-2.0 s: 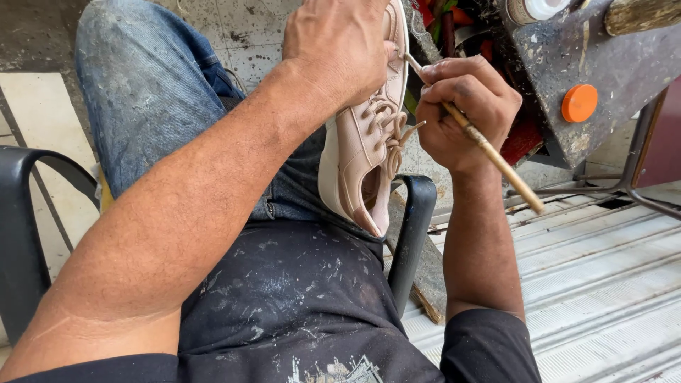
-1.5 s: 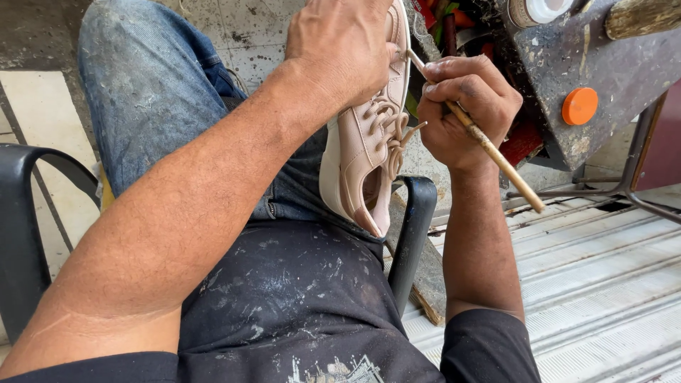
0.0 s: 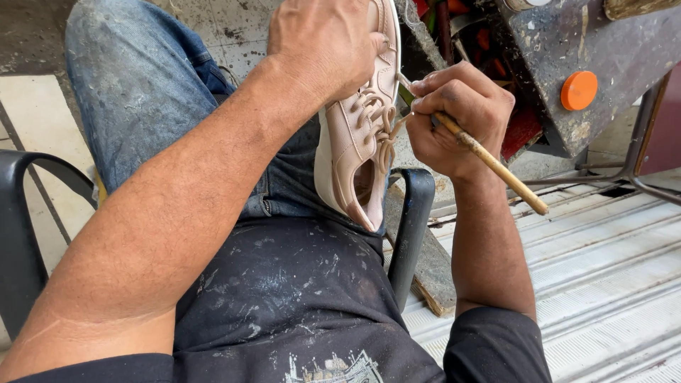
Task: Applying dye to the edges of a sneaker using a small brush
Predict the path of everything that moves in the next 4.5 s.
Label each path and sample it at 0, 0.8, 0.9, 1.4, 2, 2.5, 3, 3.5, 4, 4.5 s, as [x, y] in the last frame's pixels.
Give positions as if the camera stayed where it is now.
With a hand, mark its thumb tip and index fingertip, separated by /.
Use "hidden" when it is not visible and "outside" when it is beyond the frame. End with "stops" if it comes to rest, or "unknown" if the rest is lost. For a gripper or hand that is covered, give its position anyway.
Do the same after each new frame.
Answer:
pink sneaker with white sole: [362, 106] [362, 106] [362, 106] [349, 113] [350, 106] [355, 105] [363, 113] stops
small wooden-handled paintbrush: [471, 144] [470, 159] [501, 151] outside outside [633, 84] [502, 152] [484, 149] [473, 165] [474, 164]
right hand: [423, 108]/[420, 115] [421, 122]/[419, 134] [428, 129]/[428, 142] outside outside [633, 47]/[613, 57] [423, 114]/[435, 119] [408, 111]/[409, 123] [404, 125]/[404, 136] [405, 125]/[404, 138]

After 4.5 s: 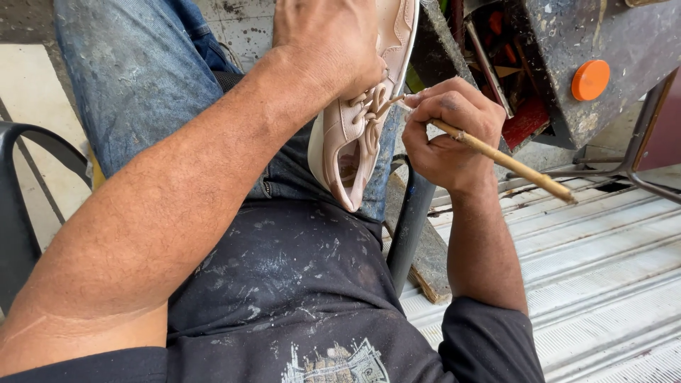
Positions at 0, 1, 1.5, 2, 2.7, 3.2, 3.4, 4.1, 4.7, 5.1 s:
pink sneaker with white sole: [372, 91] [361, 89] [359, 109] [359, 112] [346, 98] [350, 105] [351, 105] [335, 101] stops
small wooden-handled paintbrush: [486, 150] [574, 130] [470, 32] [435, 57] [411, 33] [414, 20] [419, 21] [386, 79] [439, 69] [377, 121]
left hand: [365, 55]/[360, 25] [381, 85]/outside [383, 83]/outside [379, 84]/outside [362, 73]/outside [365, 77]/outside [370, 78]/outside [351, 65]/outside [353, 95]/outside [350, 94]/outside
right hand: [417, 108]/[415, 121] [477, 113]/[477, 114] [429, 61]/[392, 67] [419, 72]/[403, 86] [392, 68]/[373, 46] [405, 58]/[373, 48] [409, 60]/[377, 45] [380, 123]/[368, 31] [390, 89]/[394, 76] [384, 130]/[375, 57]

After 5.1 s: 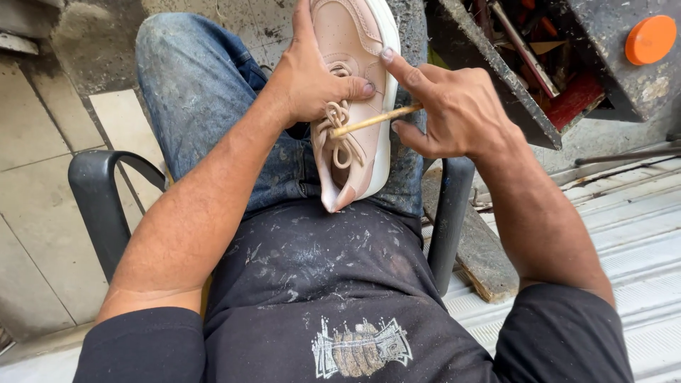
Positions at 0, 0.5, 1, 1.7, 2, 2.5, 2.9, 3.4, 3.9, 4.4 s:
small wooden-handled paintbrush: [396, 114] [473, 80] [446, 47] [440, 21] [484, 11] [534, 119] [497, 107] [508, 106] [528, 100] [464, 131]
left hand: [369, 91]/outside [370, 98]/outside [374, 93]/[318, 15] [379, 69]/outside [375, 81]/outside [375, 84]/outside [380, 87]/outside [376, 89]/[324, 7] stops
right hand: [403, 122]/[387, 53] [423, 115]/[419, 110] [395, 87]/[412, 78] [399, 67]/[409, 58] [439, 51]/[424, 69] [434, 90]/[438, 97] [411, 64]/[421, 73] [405, 87]/[418, 94] [421, 104]/[431, 109] [411, 84]/[405, 98]

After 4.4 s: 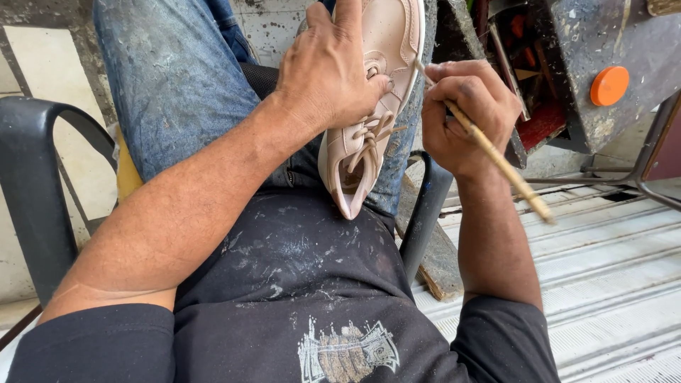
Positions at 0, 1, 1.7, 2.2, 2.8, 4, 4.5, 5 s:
pink sneaker with white sole: [377, 101] [370, 87] [358, 91] outside outside [406, 15] stops
small wooden-handled paintbrush: [483, 141] [561, 152] outside outside [613, 74] [546, 72] [586, 20] [543, 60]
left hand: [390, 83]/outside [357, 104]/[328, 5] [371, 125]/[316, 23] [401, 30]/outside [390, 6]/[395, 4] [394, 17]/[392, 1] [395, 21]/[393, 2] [398, 23]/[395, 3]
right hand: [438, 86]/[431, 99] [494, 137]/[497, 130] outside outside [543, 53]/[571, 46] [455, 47]/[463, 53] [474, 11]/[488, 10] [452, 42]/[461, 49]

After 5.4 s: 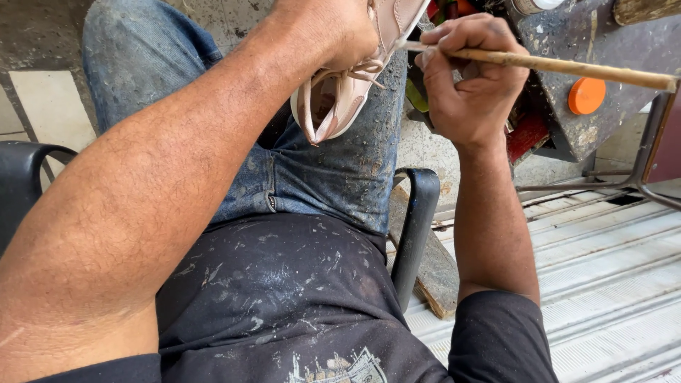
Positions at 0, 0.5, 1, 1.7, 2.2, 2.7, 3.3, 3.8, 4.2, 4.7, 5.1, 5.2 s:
pink sneaker with white sole: [372, 45] [374, 46] [375, 43] [361, 128] [361, 132] [363, 133] [360, 133] [362, 136] [362, 133] stops
small wooden-handled paintbrush: [538, 64] [480, 95] [518, 80] [447, 106] [429, 112] [478, 146] [384, 222] [445, 101] [427, 92] [522, 123] [444, 169] [419, 189]
left hand: [367, 53]/[363, 34] [372, 54]/[367, 34] [374, 57]/[368, 35] [369, 137]/[339, 76] [371, 141]/[325, 74] [368, 171]/[329, 77] [365, 169]/[325, 77] [376, 137]/[330, 61] [380, 120]/[324, 54] stops
right hand: [431, 48]/[449, 51] [397, 88]/[404, 89] [428, 52]/[439, 60] [402, 132]/[399, 98] [393, 137]/[401, 106] [434, 147]/[439, 114] [390, 211]/[391, 168] [412, 124]/[418, 113] [409, 114]/[408, 94] [464, 112]/[445, 137] [419, 156]/[434, 169] [409, 169]/[431, 179]

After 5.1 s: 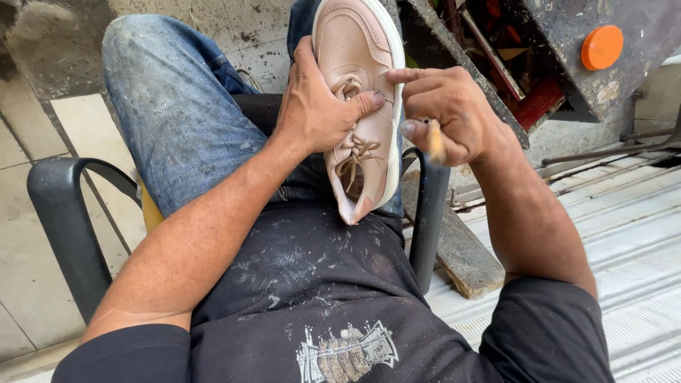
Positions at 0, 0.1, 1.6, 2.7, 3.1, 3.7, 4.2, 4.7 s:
pink sneaker with white sole: [360, 109] [359, 109] [360, 112] [361, 117] [353, 119] [351, 93] [374, 52] [376, 17]
small wooden-handled paintbrush: [435, 136] [413, 159] [410, 39] [397, 51] [397, 104] [426, 131] [481, 74] outside
left hand: [378, 99]/[312, 41] [378, 99]/[313, 40] [372, 86]/[362, 4] [374, 43]/outside unknown
right hand: [408, 125]/[428, 138] [400, 140]/[426, 148] [400, 61]/[401, 73] [393, 66]/[399, 80] [400, 126]/[394, 140] [413, 157]/[389, 127] [474, 74]/[431, 83] outside

